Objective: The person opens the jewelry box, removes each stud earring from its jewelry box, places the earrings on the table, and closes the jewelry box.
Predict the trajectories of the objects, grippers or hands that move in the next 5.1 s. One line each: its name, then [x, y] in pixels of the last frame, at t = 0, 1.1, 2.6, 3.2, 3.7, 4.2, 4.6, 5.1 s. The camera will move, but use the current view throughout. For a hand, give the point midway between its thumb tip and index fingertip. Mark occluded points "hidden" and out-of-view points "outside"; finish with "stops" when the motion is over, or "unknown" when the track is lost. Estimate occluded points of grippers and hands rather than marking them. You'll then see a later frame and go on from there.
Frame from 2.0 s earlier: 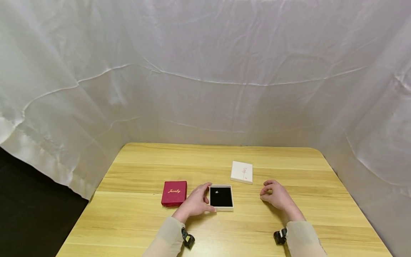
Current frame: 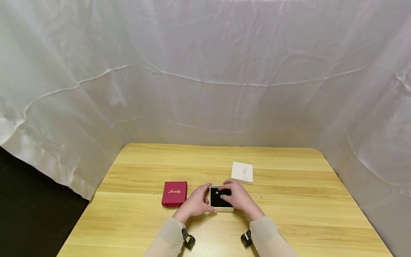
small stud earring: [217, 193] [217, 193] [228, 189] [250, 187] [264, 191] [265, 197] stops
right hand: [221, 193] [220, 193] [229, 190] [251, 187] [265, 189] [268, 195] [267, 197] [268, 193]

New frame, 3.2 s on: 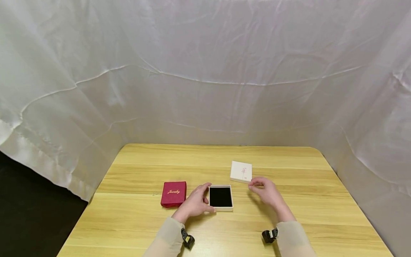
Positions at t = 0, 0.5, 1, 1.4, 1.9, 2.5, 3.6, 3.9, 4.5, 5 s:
small stud earring: [249, 186] [263, 190] [265, 196] [264, 197] [265, 196] hidden hidden hidden hidden hidden
left hand: [215, 196] [215, 196] [215, 196] [215, 196] [215, 196] [215, 197] [215, 196] [215, 196] [215, 195] [213, 182]
right hand: [250, 186] [264, 188] [267, 194] [266, 196] [268, 192] [257, 176] [247, 173] [247, 173] [247, 173] [240, 173]

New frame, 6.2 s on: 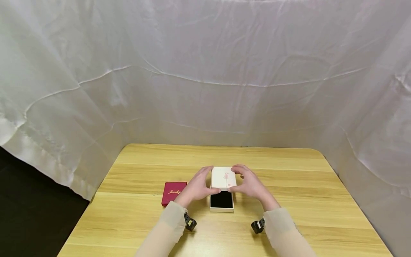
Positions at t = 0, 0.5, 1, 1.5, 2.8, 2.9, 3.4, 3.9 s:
white jewelry box lid with pink print: [223, 178] [222, 185] [222, 193] [222, 196] stops
left hand: [218, 178] [216, 184] [215, 192] [215, 195] stops
right hand: [230, 179] [230, 184] [230, 191] [230, 194] stops

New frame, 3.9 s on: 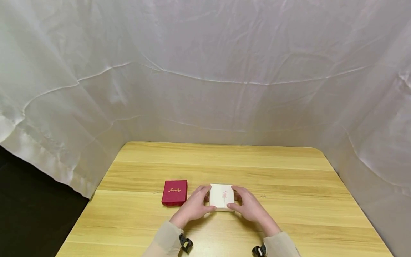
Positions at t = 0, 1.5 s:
white jewelry box base with black insert: [222, 209] [237, 207]
white jewelry box lid with pink print: [222, 196] [236, 194]
left hand: [215, 197] [229, 194]
right hand: [231, 195] [245, 192]

